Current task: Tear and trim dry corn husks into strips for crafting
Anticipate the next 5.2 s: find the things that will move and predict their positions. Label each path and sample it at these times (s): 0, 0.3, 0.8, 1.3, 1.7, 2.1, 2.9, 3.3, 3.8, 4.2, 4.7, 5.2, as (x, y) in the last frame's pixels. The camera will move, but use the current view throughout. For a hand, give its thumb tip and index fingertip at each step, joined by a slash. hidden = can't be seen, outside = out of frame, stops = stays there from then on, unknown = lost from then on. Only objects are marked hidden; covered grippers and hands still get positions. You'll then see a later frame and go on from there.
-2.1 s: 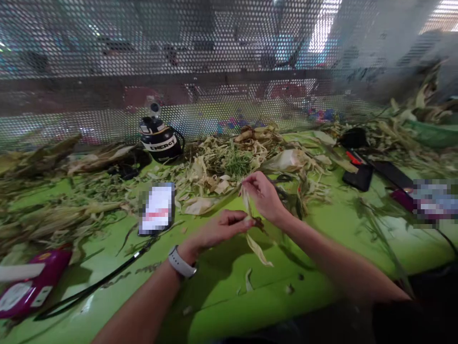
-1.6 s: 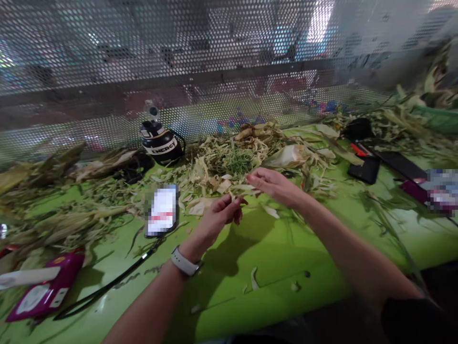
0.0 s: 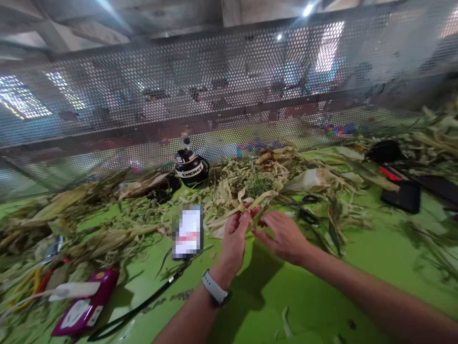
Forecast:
bunch of pale corn husk strips: (248, 213) (251, 213) (245, 212) (257, 217) (253, 218) (264, 222) (273, 241) (276, 248) (266, 226) (265, 223) (272, 240) (258, 216)
left hand: (250, 214)/(251, 207) (252, 215)/(254, 209) (246, 211)/(245, 208) (260, 219)/(259, 219) (257, 217)/(254, 218) (266, 226)/(264, 223) (277, 245)/(268, 253) (283, 252)/(275, 259) (270, 235)/(266, 234) (265, 228)/(263, 229) (277, 243)/(268, 253) (259, 220)/(259, 226)
right hand: (258, 228)/(261, 230) (254, 231)/(263, 242) (252, 248)/(264, 258) (264, 211)/(268, 236) (263, 226)/(268, 249) (263, 208)/(275, 233) (258, 233)/(256, 230) (263, 218)/(265, 222) (267, 212)/(271, 222) (266, 208)/(269, 218) (258, 230)/(257, 227) (265, 208)/(266, 219)

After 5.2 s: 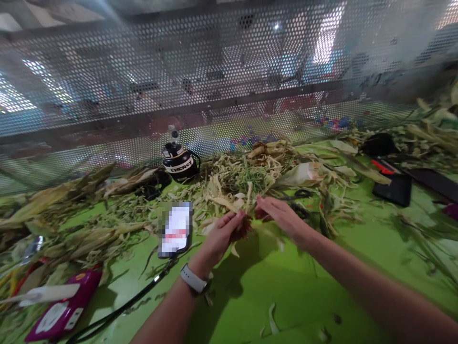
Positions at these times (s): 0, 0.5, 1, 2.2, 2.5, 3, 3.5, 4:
bunch of pale corn husk strips: (248, 212) (245, 217) (246, 213) (238, 213) (243, 209) (250, 213) (243, 211) (244, 215)
left hand: (247, 217)/(249, 222) (248, 216)/(246, 219) (249, 216)/(247, 222) (239, 209)/(237, 209) (244, 214)/(245, 207) (251, 220)/(251, 214) (245, 215)/(240, 208) (248, 220)/(245, 209)
right hand: (254, 203)/(256, 215) (248, 221)/(258, 233) (250, 218)/(260, 229) (246, 233)/(252, 238) (252, 218)/(253, 220) (253, 212)/(257, 219) (252, 213)/(253, 203) (255, 218)/(248, 217)

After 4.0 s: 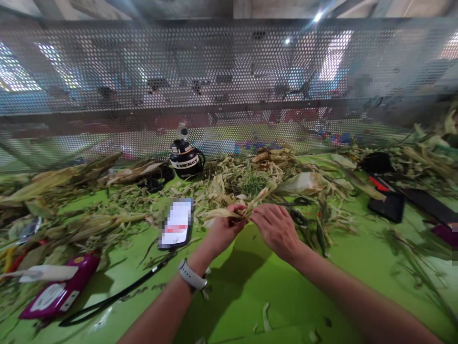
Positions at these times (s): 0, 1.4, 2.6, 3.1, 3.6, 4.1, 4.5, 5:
bunch of pale corn husk strips: (245, 215) (246, 222) (254, 213) (245, 210) (239, 208) (238, 209) (252, 215) (242, 211)
left hand: (249, 221)/(247, 210) (254, 237)/(261, 222) (254, 215)/(258, 223) (248, 211)/(248, 215) (241, 206)/(239, 216) (240, 209)/(234, 219) (256, 217)/(251, 227) (244, 210)/(241, 220)
right hand: (256, 220)/(249, 218) (255, 222)/(250, 219) (261, 212)/(259, 213) (259, 212)/(259, 204) (249, 231)/(253, 226) (253, 225)/(249, 224) (259, 221)/(256, 220) (252, 224)/(251, 225)

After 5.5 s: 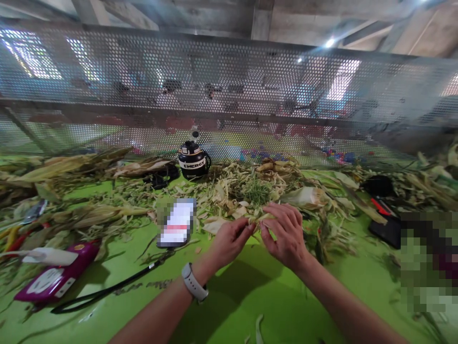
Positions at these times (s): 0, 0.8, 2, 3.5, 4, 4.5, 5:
bunch of pale corn husk strips: (255, 224) (257, 225) (248, 222) (255, 226) (254, 230) (269, 255) (269, 251)
left hand: (254, 227)/(248, 237) (257, 229)/(246, 239) (250, 217)/(245, 224) (259, 229)/(254, 230) (256, 235)/(258, 236) (269, 259)/(268, 264) (274, 254)/(266, 265)

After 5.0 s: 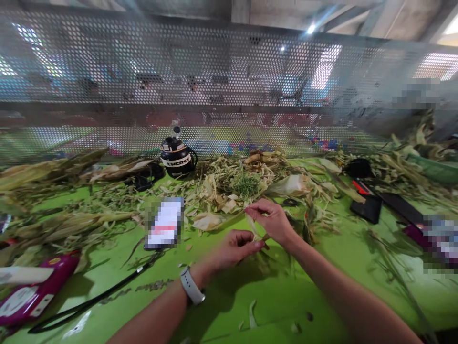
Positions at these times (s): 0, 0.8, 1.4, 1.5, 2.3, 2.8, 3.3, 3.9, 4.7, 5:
bunch of pale corn husk strips: (258, 240) (244, 215) (235, 211) (234, 209) (239, 211) (248, 226) (250, 231) (245, 221) (231, 209) (246, 229)
left hand: (263, 242)/(257, 253) (247, 218)/(245, 228) (240, 211)/(234, 224) (237, 208)/(230, 221) (241, 212)/(236, 218) (253, 229)/(252, 229) (256, 230)/(260, 241) (247, 221)/(253, 228) (233, 207)/(238, 205) (249, 224)/(255, 237)
right hand: (249, 208)/(247, 209) (254, 199)/(256, 204) (241, 226)/(244, 224) (242, 229)/(245, 227) (245, 217)/(245, 221) (249, 212)/(248, 213) (243, 217)/(248, 223) (251, 205)/(257, 213) (234, 244)/(246, 253) (250, 210)/(251, 217)

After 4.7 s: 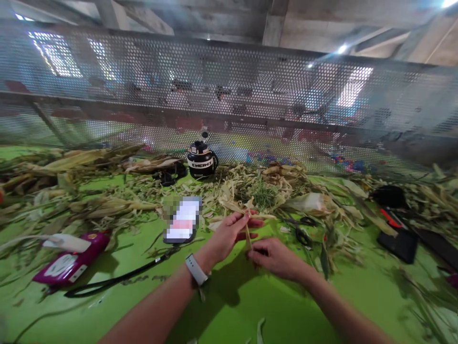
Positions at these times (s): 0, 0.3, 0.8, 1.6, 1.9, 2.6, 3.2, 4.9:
bunch of pale corn husk strips: (248, 218) (262, 241) (269, 260) (262, 228) (257, 221) (251, 219) (249, 221) (260, 228)
left hand: (251, 217)/(256, 215) (266, 237)/(270, 252) (278, 255)/(278, 272) (263, 230)/(263, 239) (258, 222)/(258, 228) (252, 218)/(254, 219) (254, 218)/(253, 220) (260, 228)/(259, 233)
right hand: (248, 254)/(259, 266) (269, 222)/(268, 230) (258, 228)/(254, 233) (277, 211)/(278, 217) (266, 225)/(270, 228) (259, 232)/(262, 236) (251, 244)/(258, 255) unknown

